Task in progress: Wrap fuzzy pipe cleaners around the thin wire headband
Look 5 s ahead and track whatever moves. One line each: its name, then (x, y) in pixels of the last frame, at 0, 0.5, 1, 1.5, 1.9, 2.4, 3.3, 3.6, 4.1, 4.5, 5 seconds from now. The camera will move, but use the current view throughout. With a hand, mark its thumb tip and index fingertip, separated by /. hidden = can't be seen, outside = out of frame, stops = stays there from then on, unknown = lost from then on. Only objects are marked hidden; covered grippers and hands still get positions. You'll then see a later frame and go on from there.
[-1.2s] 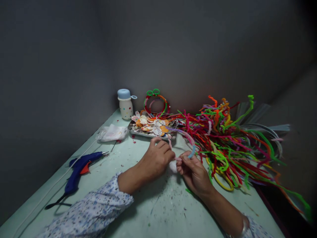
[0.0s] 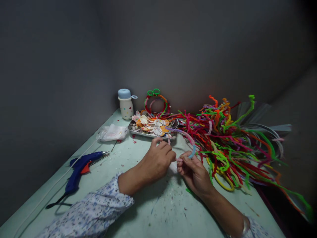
wire headband with pastel fuzzy wrapping: (193, 144) (196, 145) (193, 145) (198, 142) (205, 142) (198, 142) (191, 148) (191, 149) (193, 149) (190, 149) (189, 148)
light pink pipe cleaner: (169, 143) (177, 145) (171, 146) (169, 147) (168, 147) (177, 154) (179, 156) (179, 157) (157, 173) (166, 185) (162, 173)
left hand: (174, 157)/(174, 158) (173, 151)/(168, 140) (181, 157)/(180, 153) (178, 155)/(175, 158) (175, 155)/(174, 158) (176, 155)/(179, 155) (175, 155)/(174, 156) (176, 156)/(172, 159) (171, 148)/(174, 147) (179, 159)/(179, 157) (179, 159)/(175, 159)
right hand: (184, 156)/(185, 158) (191, 154)/(192, 153) (187, 156)/(188, 157) (187, 156)/(188, 156) (186, 157)/(186, 158) (189, 155)/(189, 155) (186, 153)/(185, 154) (186, 154)/(184, 156) (190, 153)/(189, 154) (188, 153)/(187, 156) (185, 155)/(185, 158)

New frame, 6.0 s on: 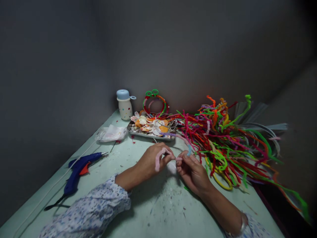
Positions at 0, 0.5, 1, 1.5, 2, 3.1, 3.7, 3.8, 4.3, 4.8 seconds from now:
light pink pipe cleaner: (160, 153) (164, 151) (163, 140) (173, 141) (170, 142) (159, 140) (174, 159) (175, 159) (176, 162) (168, 174)

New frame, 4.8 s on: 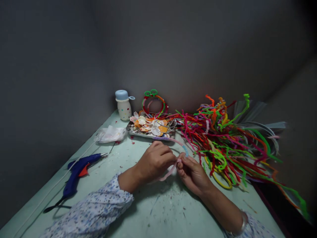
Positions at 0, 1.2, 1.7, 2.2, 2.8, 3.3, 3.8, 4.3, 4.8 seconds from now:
wire headband with pastel fuzzy wrapping: (185, 149) (187, 148) (187, 148) (187, 151) (191, 153) (190, 151) (190, 146) stops
light pink pipe cleaner: (167, 175) (159, 152) (160, 150) (158, 142) (162, 141) (161, 141) (161, 137) (164, 136) (165, 138)
left hand: (177, 161)/(177, 161) (175, 161)/(177, 162) (176, 160)/(177, 160) (174, 157)/(174, 159) (174, 152)/(175, 157) (175, 149)/(174, 156) (173, 146)/(172, 152) (173, 153)/(176, 150) (172, 153)/(176, 150)
right hand: (181, 156)/(182, 160) (182, 156)/(182, 160) (183, 156)/(180, 158) (178, 160)/(177, 156) (181, 155)/(178, 153) (182, 153)/(178, 154) (185, 150)/(182, 153) stops

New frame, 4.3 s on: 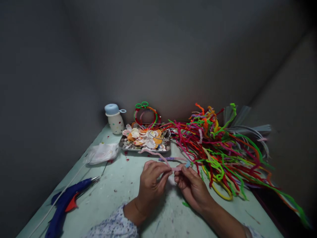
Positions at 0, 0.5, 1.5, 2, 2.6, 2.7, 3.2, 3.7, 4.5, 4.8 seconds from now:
light pink pipe cleaner: (158, 154) (159, 156) (173, 173) (174, 174) (174, 175) (174, 177) (173, 182) (173, 189) (167, 205) (156, 193)
left hand: (169, 173)/(172, 170) (168, 173)/(172, 170) (169, 174)/(173, 173) (172, 175)/(174, 176) (171, 174)/(174, 178) (171, 175)/(175, 178) (171, 175)/(175, 180) (171, 175)/(176, 180) (174, 178)/(174, 177) (174, 178)/(174, 179)

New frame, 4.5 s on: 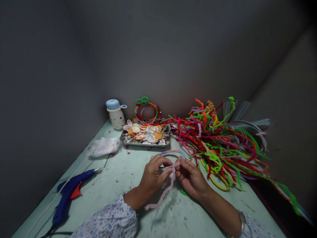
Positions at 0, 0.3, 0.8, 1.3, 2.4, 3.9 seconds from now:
light pink pipe cleaner: (166, 192) (156, 181) (157, 157) (157, 157) (156, 156) (161, 153)

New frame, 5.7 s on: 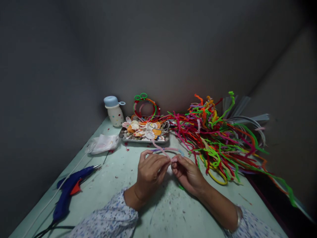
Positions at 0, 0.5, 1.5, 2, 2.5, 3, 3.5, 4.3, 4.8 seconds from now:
light pink pipe cleaner: (160, 149) (166, 154) (165, 152) (165, 152) (163, 150) (172, 163) (172, 163) (173, 161) (174, 161)

